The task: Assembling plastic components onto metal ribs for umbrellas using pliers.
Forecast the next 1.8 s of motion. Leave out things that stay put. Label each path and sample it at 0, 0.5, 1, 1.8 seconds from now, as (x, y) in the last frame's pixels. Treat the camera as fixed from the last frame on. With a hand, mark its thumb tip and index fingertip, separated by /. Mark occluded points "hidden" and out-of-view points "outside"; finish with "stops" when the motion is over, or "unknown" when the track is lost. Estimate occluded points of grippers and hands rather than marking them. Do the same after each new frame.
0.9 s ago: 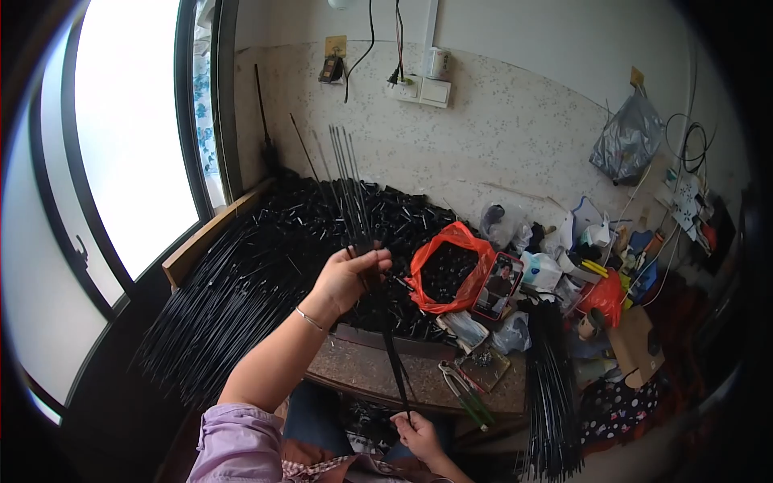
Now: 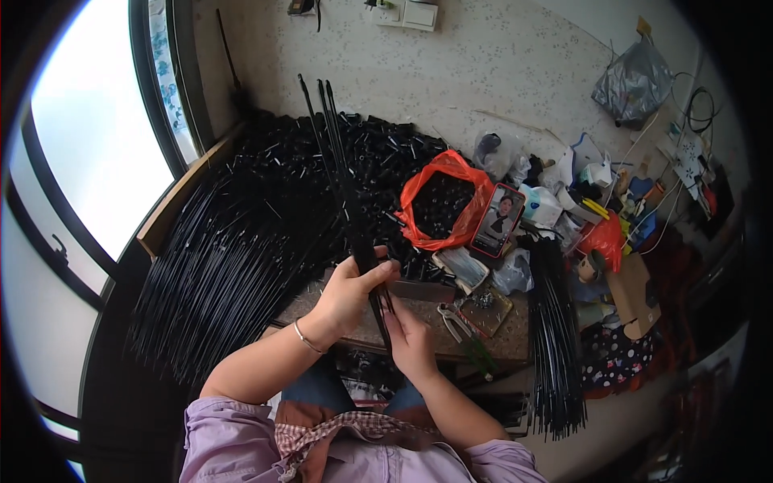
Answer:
bundle of black metal umbrella ribs: (360, 242) (413, 360) (398, 319) (391, 316)
left hand: (386, 263)/(384, 247) (394, 385)/(412, 382) (394, 358)/(395, 302) (395, 360)/(413, 342)
right hand: (390, 315)/(389, 295) (437, 292)/(401, 301) (475, 314)/(405, 339) (396, 344)/(393, 330)

